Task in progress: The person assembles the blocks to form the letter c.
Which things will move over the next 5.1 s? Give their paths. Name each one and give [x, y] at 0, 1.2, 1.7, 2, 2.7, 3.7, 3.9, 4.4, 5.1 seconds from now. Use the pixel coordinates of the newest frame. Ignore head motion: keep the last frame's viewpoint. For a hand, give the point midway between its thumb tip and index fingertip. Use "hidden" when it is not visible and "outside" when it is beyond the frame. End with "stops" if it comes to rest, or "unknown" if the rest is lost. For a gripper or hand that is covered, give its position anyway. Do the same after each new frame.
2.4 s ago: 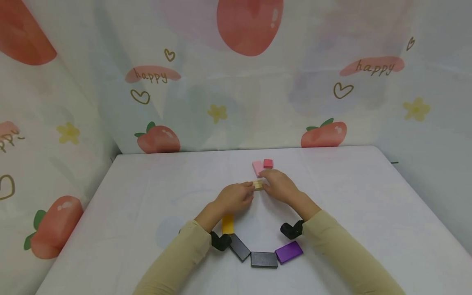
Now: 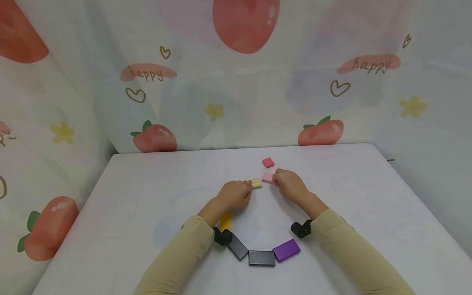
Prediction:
right hand: [283, 184] [283, 187] [283, 189] [282, 189] [282, 189] [282, 189] [282, 188] [280, 183] [279, 167]

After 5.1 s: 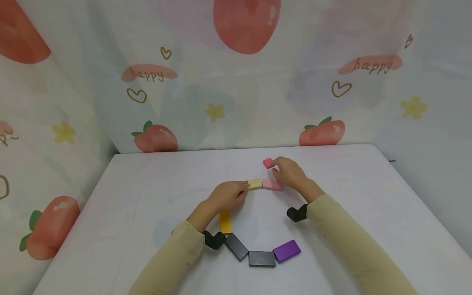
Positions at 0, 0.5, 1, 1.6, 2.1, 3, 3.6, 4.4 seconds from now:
small coral-red square block: [268, 163] [269, 163] [268, 164] [267, 163] [274, 165] [287, 175] [291, 180] [293, 185]
left hand: [257, 188] [263, 203] [280, 238] [286, 262] [286, 264] unknown
right hand: [280, 168] [281, 166] [278, 166] [277, 167] [285, 170] [296, 179] [299, 185] [301, 186]

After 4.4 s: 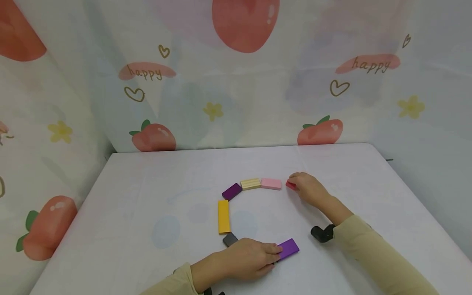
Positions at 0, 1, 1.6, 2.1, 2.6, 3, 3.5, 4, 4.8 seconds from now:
small coral-red square block: [291, 184] [295, 200] [296, 207] [296, 216] [297, 223] [297, 228] [298, 231] [297, 234] [297, 236]
right hand: [300, 185] [304, 199] [305, 207] [305, 215] [306, 222] [306, 226] [306, 232] [305, 235] [304, 237]

